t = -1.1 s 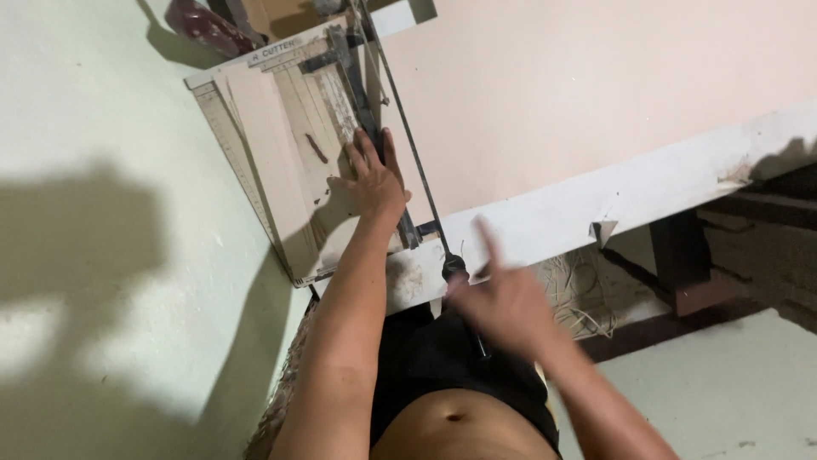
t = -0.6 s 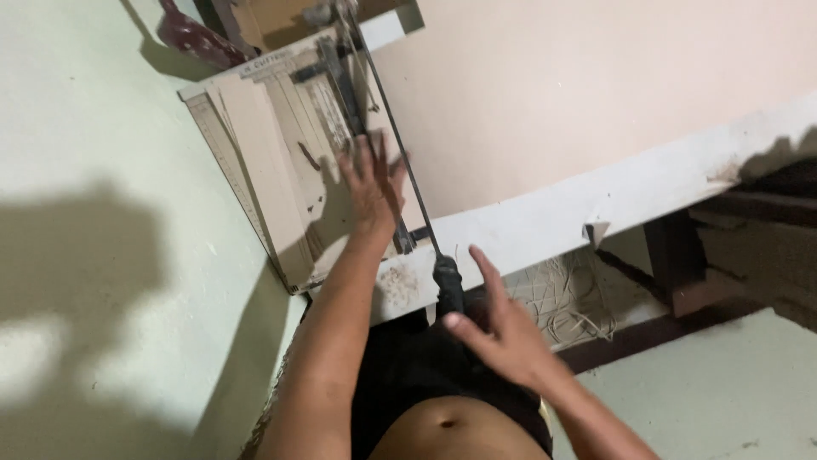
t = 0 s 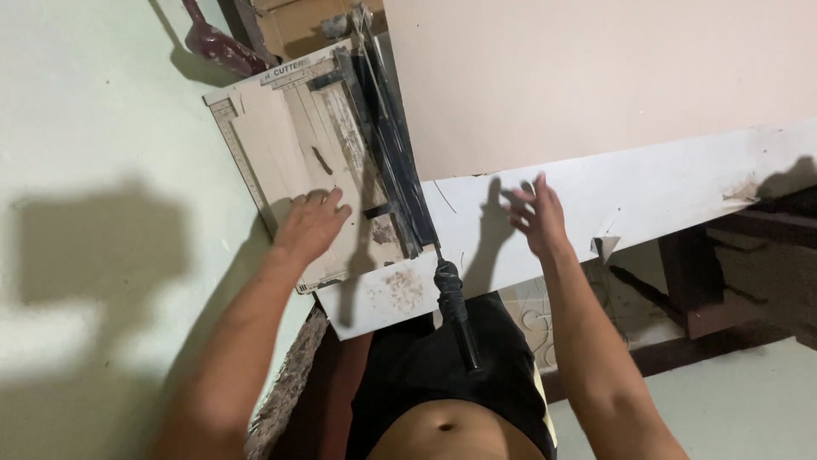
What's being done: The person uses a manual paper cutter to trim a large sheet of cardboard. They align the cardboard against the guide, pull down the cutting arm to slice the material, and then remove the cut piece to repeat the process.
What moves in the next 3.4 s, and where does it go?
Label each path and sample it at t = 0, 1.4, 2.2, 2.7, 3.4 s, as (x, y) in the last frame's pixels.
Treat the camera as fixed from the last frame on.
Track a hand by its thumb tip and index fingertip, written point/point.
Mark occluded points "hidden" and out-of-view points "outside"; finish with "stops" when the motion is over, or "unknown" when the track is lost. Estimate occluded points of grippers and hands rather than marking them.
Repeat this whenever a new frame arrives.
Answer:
large beige cardboard sheet: (600, 74) (560, 94) (591, 91) (608, 79) (572, 107)
beige cardboard strip: (278, 160) (264, 169) (264, 169) (264, 169) hidden
left hand: (332, 227)/(340, 219) (412, 208)/(392, 151) (415, 205)/(411, 166) (324, 237)/(334, 234) (412, 203)/(394, 156)
right hand: (540, 172)/(533, 183) (509, 195)/(512, 202) (436, 303)/(463, 259) (525, 201)/(531, 193) (499, 219)/(504, 224)

